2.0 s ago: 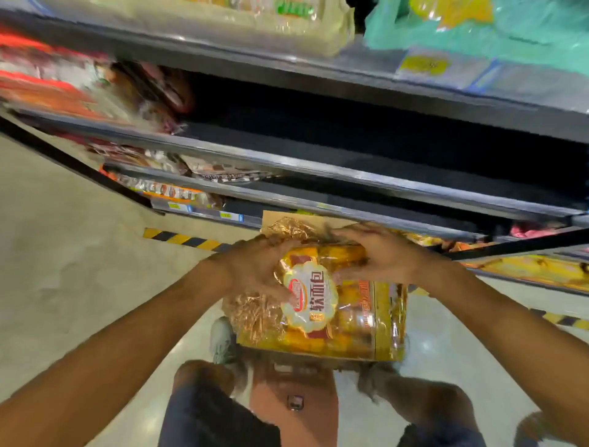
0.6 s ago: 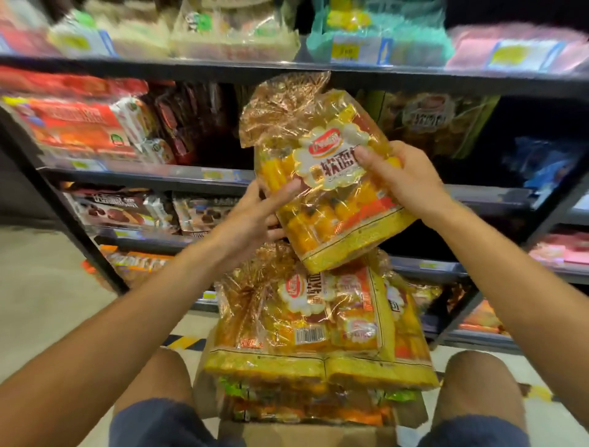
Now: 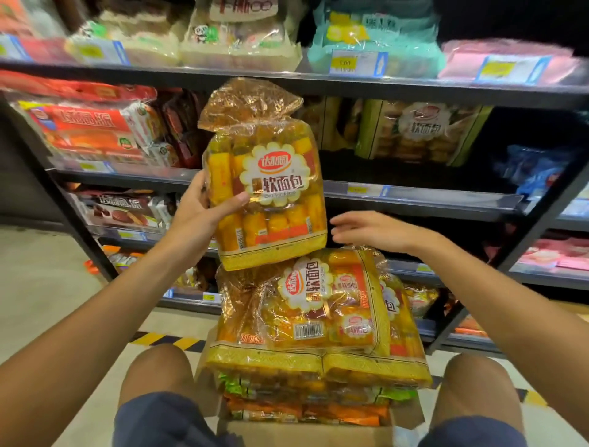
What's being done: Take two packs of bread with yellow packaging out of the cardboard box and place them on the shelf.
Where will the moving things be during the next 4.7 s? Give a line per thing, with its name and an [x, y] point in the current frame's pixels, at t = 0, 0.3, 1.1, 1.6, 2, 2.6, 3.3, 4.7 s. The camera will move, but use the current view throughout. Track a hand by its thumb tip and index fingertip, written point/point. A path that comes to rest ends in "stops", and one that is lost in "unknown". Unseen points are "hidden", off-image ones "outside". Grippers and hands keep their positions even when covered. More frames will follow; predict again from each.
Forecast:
yellow bag of bread: [267, 189] [258, 195] [255, 156] [329, 166] [381, 202] [392, 229] [396, 243] [432, 260]
yellow bag of bread: [318, 302] [315, 304] [369, 239] [451, 215] [488, 223] [473, 231] [419, 235] [449, 227]
left hand: [248, 195]/[232, 172] [241, 202]/[225, 174] [232, 172]/[221, 149] [309, 177]/[290, 148] [356, 205]/[351, 175] [360, 237]/[372, 209] [373, 242]/[383, 229] [418, 248]/[430, 233]
right hand: [332, 238]/[330, 224] [312, 284]/[309, 252] [370, 225]/[375, 218] [463, 215]/[475, 202] [493, 231]/[510, 221] [474, 243]/[487, 238] [436, 256]/[447, 235] [438, 281]/[433, 263]

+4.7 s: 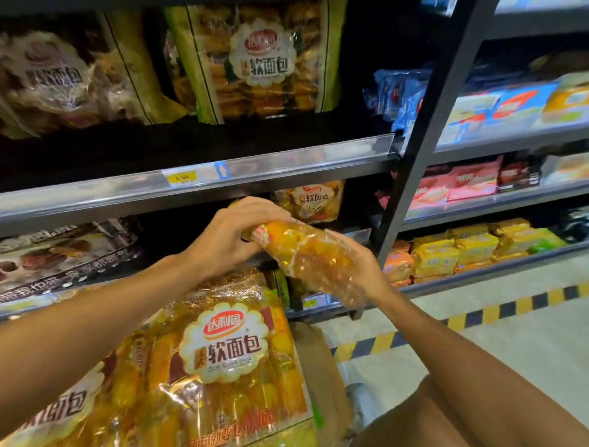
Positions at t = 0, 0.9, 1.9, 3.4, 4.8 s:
yellow bag of bread: [299, 253] [316, 211] [311, 205] [233, 252] [233, 252]
yellow bag of bread: [78, 401] [78, 401] [78, 401] [78, 401] [56, 358]
yellow bag of bread: [230, 369] [230, 369] [230, 369] [230, 369] [223, 335]
left hand: [280, 241]/[290, 216] [292, 206]/[287, 216] [288, 253]/[294, 222] [27, 377]/[53, 310] outside
right hand: [330, 263]/[318, 243] [328, 223]/[358, 196] [323, 234]/[327, 231] [215, 334]/[244, 276] [222, 313]/[224, 286]

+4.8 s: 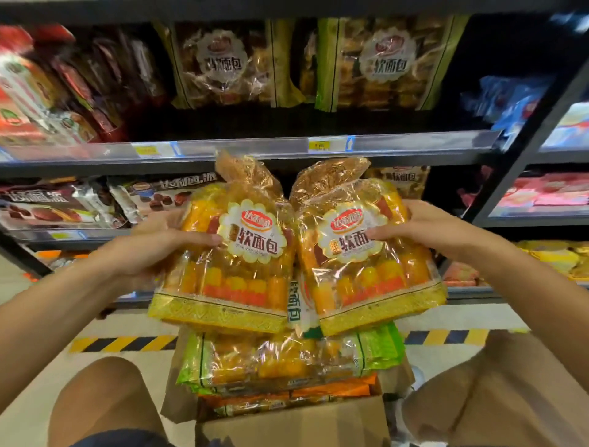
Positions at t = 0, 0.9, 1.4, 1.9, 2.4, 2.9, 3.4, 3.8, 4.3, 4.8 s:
yellow bag of bread: [235, 253] [351, 192] [355, 228] [358, 225] [363, 222] [374, 223] [382, 215] [406, 200] [409, 194] [400, 194]
yellow bag of bread: [366, 251] [462, 180] [411, 192] [402, 190] [401, 190] [397, 188] [398, 182] [412, 170] hidden hidden
left hand: [224, 243]/[226, 224] [339, 209]/[340, 181] [341, 223]/[357, 202] [342, 218]/[353, 199] [344, 216]/[356, 196] [354, 218]/[365, 198] [359, 209]/[372, 188] [381, 204]/[389, 174] [388, 194]/[376, 198] [383, 194]/[370, 189]
right hand: [367, 235]/[364, 221] [465, 190]/[483, 177] [431, 206]/[439, 181] [414, 202]/[439, 184] [419, 193]/[432, 189] [391, 215]/[391, 208] [397, 225]/[398, 203] [433, 203]/[424, 196] [425, 202]/[449, 195] [412, 203]/[435, 181]

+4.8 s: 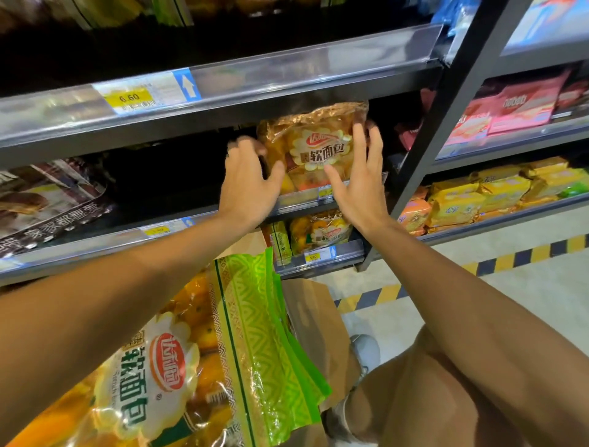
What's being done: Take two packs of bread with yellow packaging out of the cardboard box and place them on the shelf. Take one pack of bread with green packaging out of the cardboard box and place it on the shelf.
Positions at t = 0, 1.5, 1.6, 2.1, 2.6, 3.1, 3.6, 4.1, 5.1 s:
green-edged pack of bread: [147, 378] [147, 378] [147, 378] [147, 378] [147, 378] [147, 378] [147, 378] [144, 388] [97, 226]
left hand: [283, 160]/[265, 153] [291, 160]/[291, 149] [287, 175]/[294, 146] [300, 197]/[298, 176] [274, 207]/[278, 183] [102, 285]/[108, 244] outside [18, 365]/outside [16, 287]/outside
right hand: [330, 164]/[358, 125] [330, 167]/[336, 144] [339, 167]/[341, 140] [326, 177]/[329, 170] [331, 179]/[327, 168] [250, 264]/[243, 242] [214, 295]/[257, 226] [193, 325]/[254, 281] [209, 231]/[240, 212]

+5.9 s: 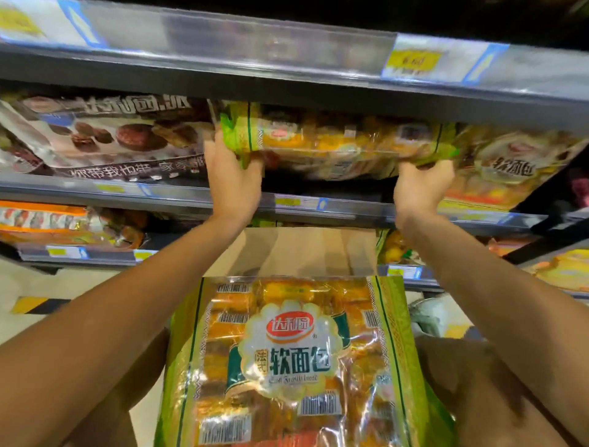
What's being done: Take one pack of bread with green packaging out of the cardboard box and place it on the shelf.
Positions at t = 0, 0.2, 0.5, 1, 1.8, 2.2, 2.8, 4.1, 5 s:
green-edged pack of bread: [336, 143] [330, 134] [327, 131] [334, 129] [334, 117] [337, 126] [337, 126] [337, 126] hidden
green-edged pack of bread: [294, 373] [294, 373] [294, 373] [294, 373] [294, 373] [294, 373] [294, 373] [304, 279] [343, 151]
left hand: [252, 159]/[240, 134] [263, 148]/[264, 144] [280, 144]/[268, 146] [300, 174]/[284, 160] [307, 158]/[298, 135] [292, 183]/[282, 155] [222, 310]/[200, 260] [215, 286]/[192, 235] [245, 182]/[223, 134]
right hand: [403, 170]/[418, 166] [394, 145]/[402, 143] [358, 128]/[387, 116] [353, 174]/[366, 151] [341, 157]/[353, 130] [348, 185]/[359, 155] [373, 305]/[389, 264] [405, 263]/[407, 245] [415, 181]/[441, 160]

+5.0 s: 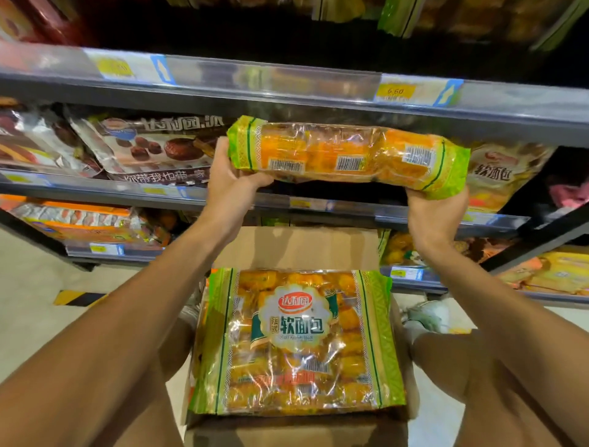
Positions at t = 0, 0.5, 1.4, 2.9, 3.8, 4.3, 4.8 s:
green-edged pack of bread: [345, 157] [340, 154] [333, 151] [337, 150] stops
left hand: [269, 181]/[254, 144] [279, 154]/[265, 146] [296, 178]/[289, 169] [305, 183]/[293, 184] [268, 247]/[265, 214] [240, 299]/[231, 301] [246, 304]/[242, 300]
right hand: [405, 182]/[424, 165] [387, 163]/[413, 170] [356, 181]/[367, 181] [367, 175]/[380, 163] [375, 251]/[374, 220] [365, 318]/[371, 304] [354, 325]/[358, 317]

